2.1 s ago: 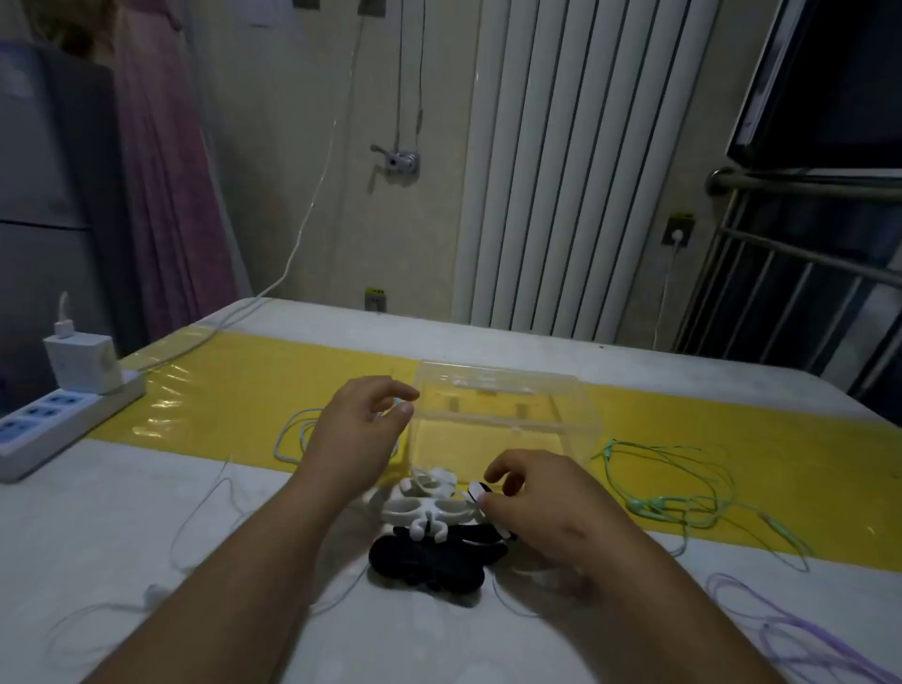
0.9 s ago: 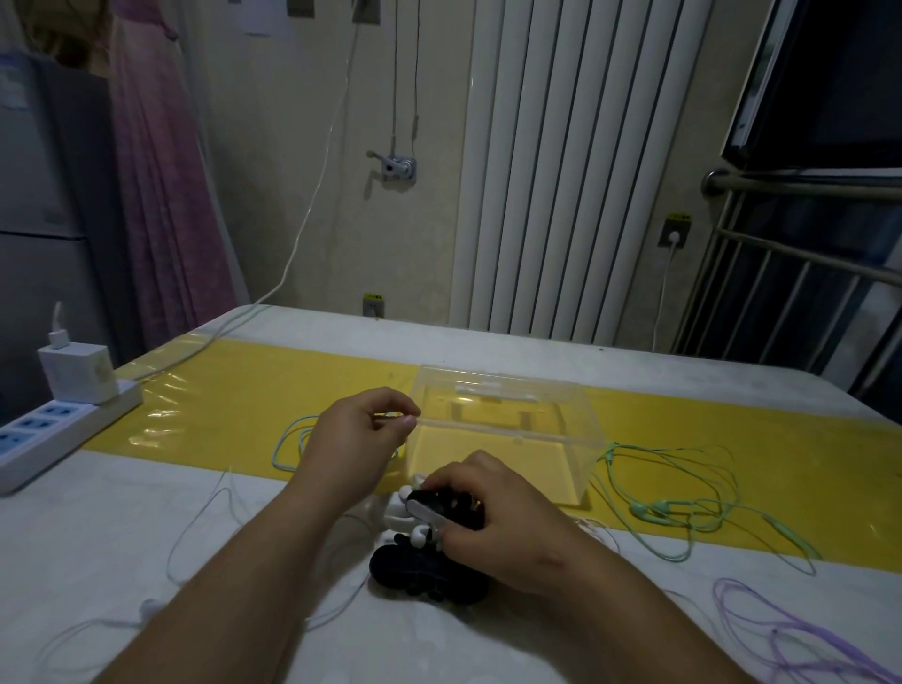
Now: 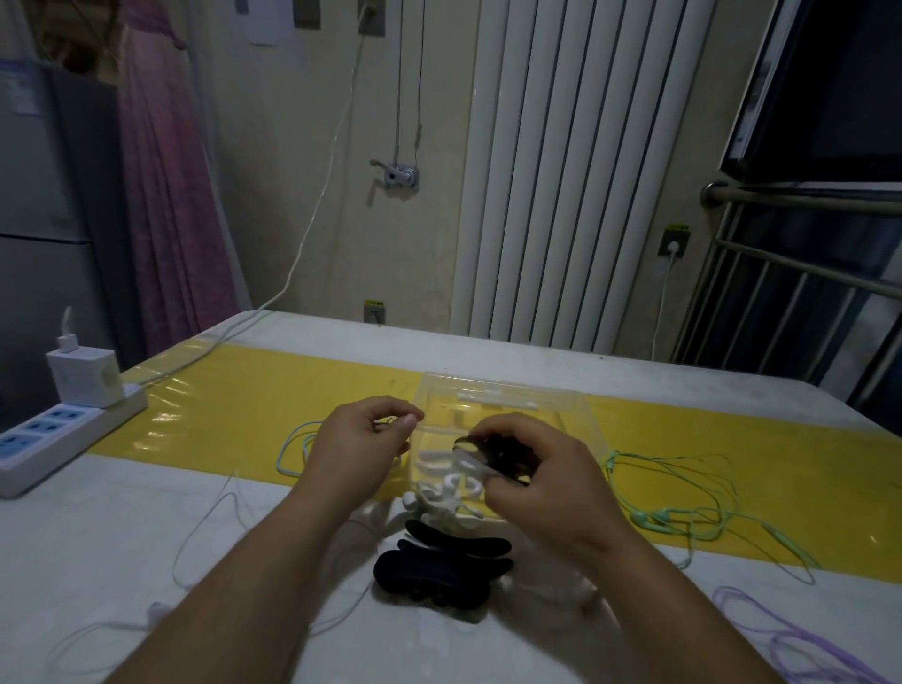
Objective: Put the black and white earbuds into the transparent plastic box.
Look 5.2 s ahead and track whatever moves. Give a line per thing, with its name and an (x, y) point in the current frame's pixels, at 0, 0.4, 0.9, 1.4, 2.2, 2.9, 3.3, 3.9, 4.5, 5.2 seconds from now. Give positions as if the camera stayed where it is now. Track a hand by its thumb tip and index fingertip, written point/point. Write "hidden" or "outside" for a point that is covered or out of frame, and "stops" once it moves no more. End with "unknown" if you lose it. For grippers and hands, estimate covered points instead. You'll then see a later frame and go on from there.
small black clip with gray base: (496, 456) (503, 379) (478, 397) (502, 454) stops
white plastic clip: (450, 467) (472, 386) (433, 456) stops
bunch of large black clips: (441, 568) (441, 568) (441, 568) (441, 568) (427, 564) (467, 444) (492, 389) (503, 379) (460, 431) (460, 431)
right hand: (490, 480)/(467, 441) (492, 400)/(489, 366) (459, 407)/(486, 388) (475, 412)/(472, 417) (442, 611)/(431, 513) (464, 460)/(475, 432) (484, 402)/(504, 370) (509, 380)/(506, 351) (466, 453)/(456, 452) (438, 527)/(458, 512)

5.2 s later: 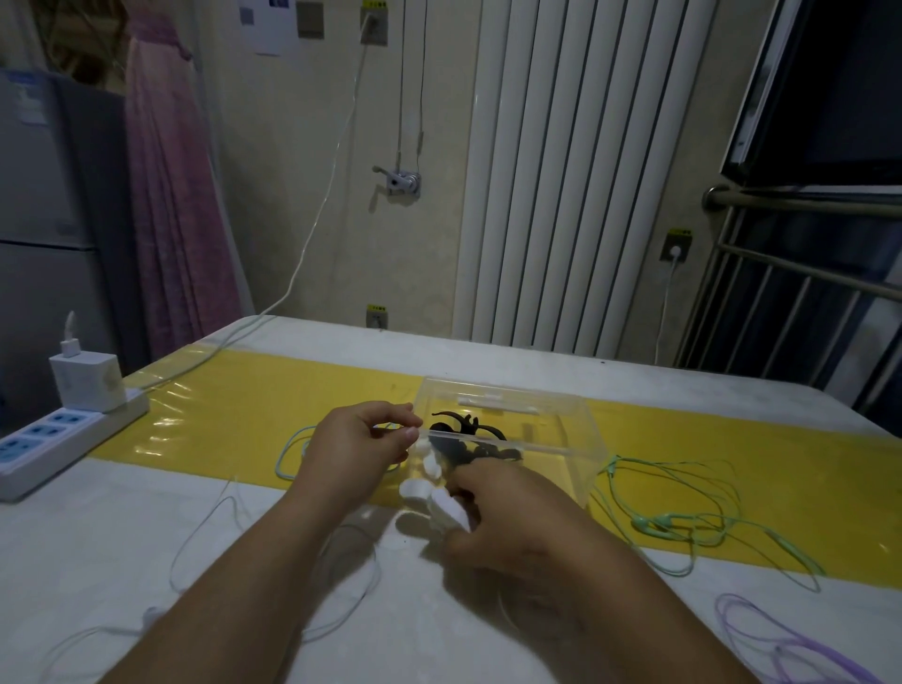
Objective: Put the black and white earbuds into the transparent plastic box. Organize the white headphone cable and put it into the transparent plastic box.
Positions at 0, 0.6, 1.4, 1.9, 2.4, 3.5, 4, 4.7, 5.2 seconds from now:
bunch of white plastic clips: (435, 503) (526, 483) stops
white wired earphones: (536, 604) (536, 604) (560, 592) (573, 561) (573, 498) (539, 463) (533, 356) (550, 326) (528, 451)
left hand: (413, 429)/(421, 425) (414, 427)/(423, 424) (512, 539)/(496, 535) (491, 508)/(489, 511) (516, 510)/(502, 522) (370, 356)/(390, 379) (402, 366)/(413, 391) (442, 417)/(457, 423) (486, 445)/(492, 432)
right hand: (437, 532)/(457, 517) (486, 404)/(493, 386) (546, 570)/(554, 557) (568, 465)/(567, 475) (592, 394)/(590, 406) (599, 393)/(597, 420) (620, 385)/(613, 405) (602, 405)/(591, 429) (526, 430)/(513, 456)

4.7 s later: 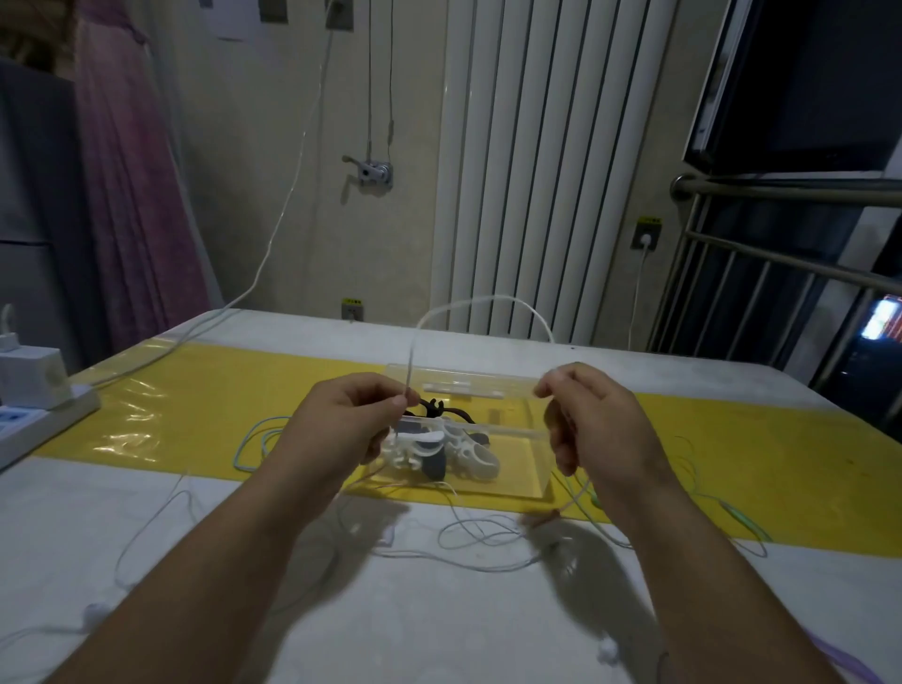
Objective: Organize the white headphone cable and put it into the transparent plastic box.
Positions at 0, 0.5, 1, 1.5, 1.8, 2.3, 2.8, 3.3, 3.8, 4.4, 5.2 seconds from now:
white wired earphones: (483, 298) (457, 422) (452, 411) (495, 419) (471, 411) (448, 405) (477, 415) (466, 412) (461, 413) (464, 406) (472, 371)
left hand: (399, 401)/(414, 406) (438, 425)/(444, 412) (318, 389)/(319, 388) (418, 403)/(425, 357) (446, 396)/(436, 420) (353, 370)/(361, 391) (484, 450)/(486, 394) (430, 422)/(398, 436) (374, 389)/(355, 414) (378, 383)/(359, 408) (446, 419)/(440, 451)
right hand: (556, 384)/(545, 408) (482, 411)/(468, 436) (526, 402)/(515, 419) (499, 423)/(489, 444) (489, 429)/(484, 452) (511, 416)/(508, 441) (494, 419)/(490, 436) (518, 408)/(511, 428) (511, 459)/(512, 446) (501, 455)/(505, 462) (524, 407)/(514, 424)

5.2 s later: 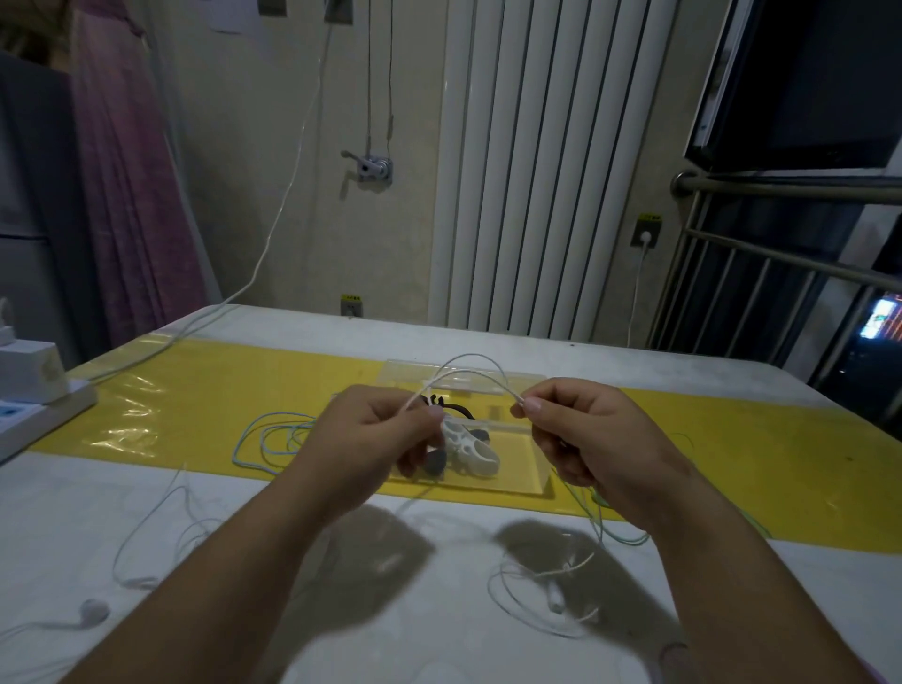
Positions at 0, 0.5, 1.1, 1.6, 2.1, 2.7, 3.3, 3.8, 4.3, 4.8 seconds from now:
white wired earphones: (472, 367) (470, 395) (470, 416) (474, 425) (476, 415) (477, 396) (464, 415) (471, 421) (503, 424) (478, 437)
left hand: (445, 414)/(439, 447) (450, 404)/(425, 352) (438, 397)/(431, 413) (449, 404)/(440, 419) (424, 386)/(422, 407) (446, 394)/(439, 412) (434, 387)/(429, 406) (376, 358)/(382, 382) (377, 401)/(381, 402) (467, 423)/(484, 424)
right hand: (524, 403)/(514, 420) (517, 412)/(514, 438) (487, 433)/(480, 448) (508, 419)/(489, 428) (519, 428)/(499, 432) (505, 419)/(508, 445) (472, 429)/(471, 452) (504, 427)/(509, 452) (534, 401)/(526, 428) (503, 404)/(497, 429)

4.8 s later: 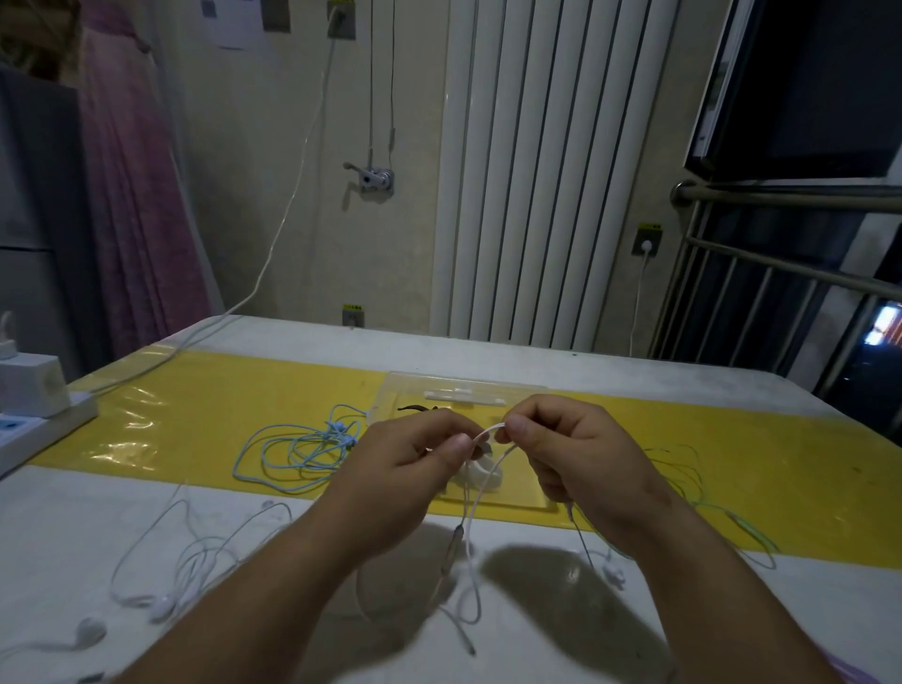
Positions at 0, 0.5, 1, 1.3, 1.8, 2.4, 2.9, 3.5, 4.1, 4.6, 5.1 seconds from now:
white wired earphones: (482, 451) (479, 429) (495, 438) (488, 439) (499, 430) (512, 390) (477, 425) (463, 399) (451, 418) (452, 420) (439, 424)
left hand: (470, 438)/(488, 438) (418, 393)/(430, 417) (419, 418)/(423, 443) (486, 448)/(501, 438) (463, 484)/(457, 485) (444, 440)/(454, 447) (428, 431)/(430, 447) (455, 436)/(456, 430) (419, 379)/(423, 394) (417, 389)/(426, 395) (351, 364)/(373, 376)
right hand: (507, 417)/(500, 444) (511, 412)/(508, 435) (524, 410)/(522, 435) (507, 407)/(506, 429) (562, 376)/(548, 389) (634, 353)/(616, 360) (536, 398)/(561, 449) (543, 390)/(536, 430) (468, 472)/(473, 467) (450, 489)/(445, 461) (483, 468)/(505, 490)

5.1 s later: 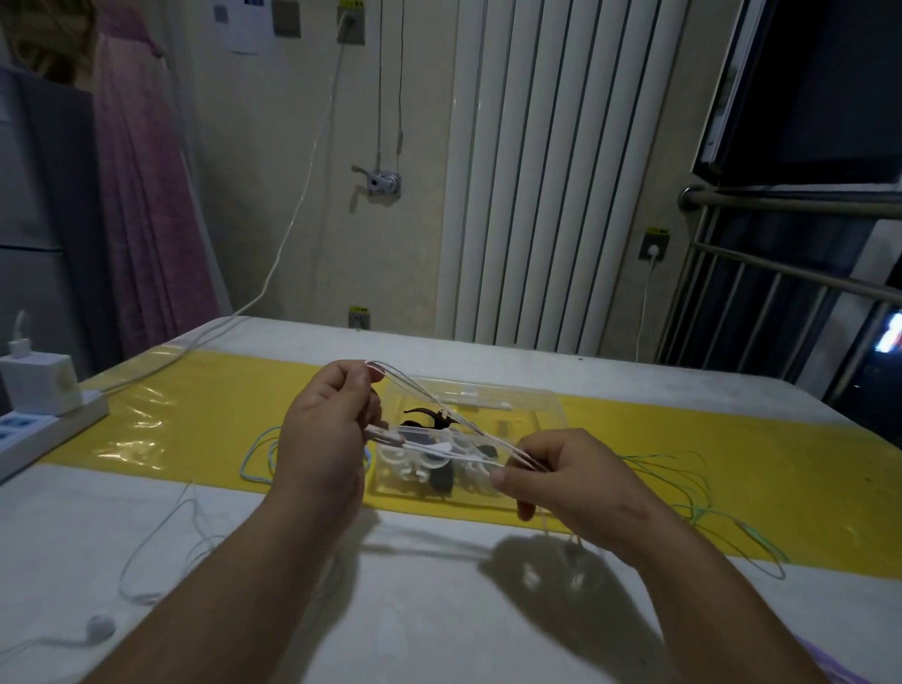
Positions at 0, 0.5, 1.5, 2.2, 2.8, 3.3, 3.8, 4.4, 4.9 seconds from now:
white wired earphones: (444, 427) (440, 431) (448, 416) (442, 423) (435, 447) (472, 461) (509, 435) (524, 445) (467, 489)
left hand: (357, 366)/(379, 378) (376, 371)/(358, 395) (322, 350)/(345, 391) (345, 359)/(372, 368) (359, 350)/(391, 327) (457, 419)/(447, 465) (480, 452)/(471, 416) (486, 468)/(498, 469) (444, 449)/(460, 451)
right hand: (488, 471)/(510, 494) (500, 451)/(511, 490) (527, 409)/(542, 466) (517, 420)/(529, 467) (490, 453)/(487, 489) (485, 429)/(471, 416) (548, 388)/(552, 427) (569, 368)/(569, 388) (477, 506)/(474, 548)

